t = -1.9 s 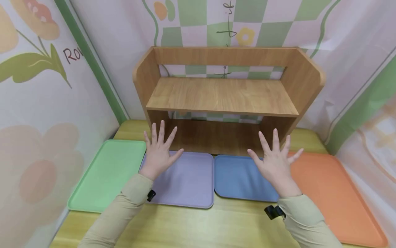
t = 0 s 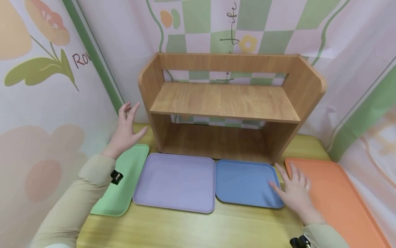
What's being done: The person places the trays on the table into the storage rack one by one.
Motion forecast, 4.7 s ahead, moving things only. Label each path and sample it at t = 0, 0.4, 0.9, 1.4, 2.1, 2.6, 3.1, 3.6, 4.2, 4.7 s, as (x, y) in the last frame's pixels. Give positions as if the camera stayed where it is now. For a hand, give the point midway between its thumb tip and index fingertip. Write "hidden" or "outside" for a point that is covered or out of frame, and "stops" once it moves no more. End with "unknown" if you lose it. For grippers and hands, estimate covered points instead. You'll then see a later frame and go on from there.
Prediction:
blue tray: (248, 184) (248, 184) (248, 184) (248, 184) (248, 184) (249, 183) (251, 180) (252, 183) (248, 170) (234, 144)
left hand: (151, 115) (151, 95) (153, 85) stops
right hand: (280, 172) (274, 177) (271, 182) (272, 186) (272, 186) (274, 184) (280, 177) (291, 180) (292, 169) (283, 147)

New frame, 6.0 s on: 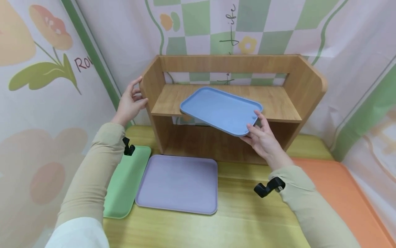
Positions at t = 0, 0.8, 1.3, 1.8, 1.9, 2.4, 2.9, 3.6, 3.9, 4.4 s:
blue tray: (222, 110) (206, 106) (197, 105) (197, 104) (197, 104) (192, 103) (180, 100) stops
right hand: (258, 117) (232, 119) (216, 123) (241, 113) (241, 112) (229, 114) (213, 115) (211, 116) (215, 117) (227, 133)

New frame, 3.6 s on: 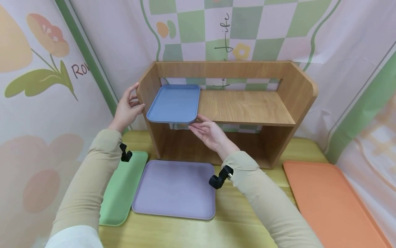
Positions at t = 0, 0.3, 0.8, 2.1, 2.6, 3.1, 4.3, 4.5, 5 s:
orange tray: (332, 205) (332, 205) (332, 205) (332, 205) (332, 205) (332, 205) (320, 198) (317, 195) (313, 192)
right hand: (207, 120) (211, 122) (223, 137) (291, 175) unknown

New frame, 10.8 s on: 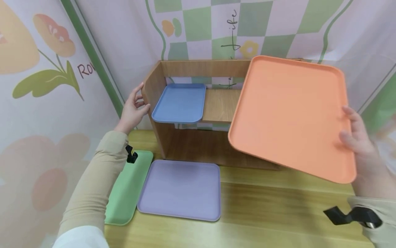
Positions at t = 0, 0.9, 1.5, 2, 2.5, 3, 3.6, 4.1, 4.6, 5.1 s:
orange tray: hidden (259, 137) (256, 126) (258, 119) (257, 119) (258, 119) (255, 112) (254, 111) stops

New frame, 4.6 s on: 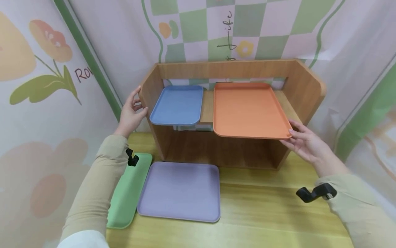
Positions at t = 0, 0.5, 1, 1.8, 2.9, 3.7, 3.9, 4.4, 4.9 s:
right hand: (296, 126) (296, 125) (297, 126) (277, 152) (230, 182) (222, 185) stops

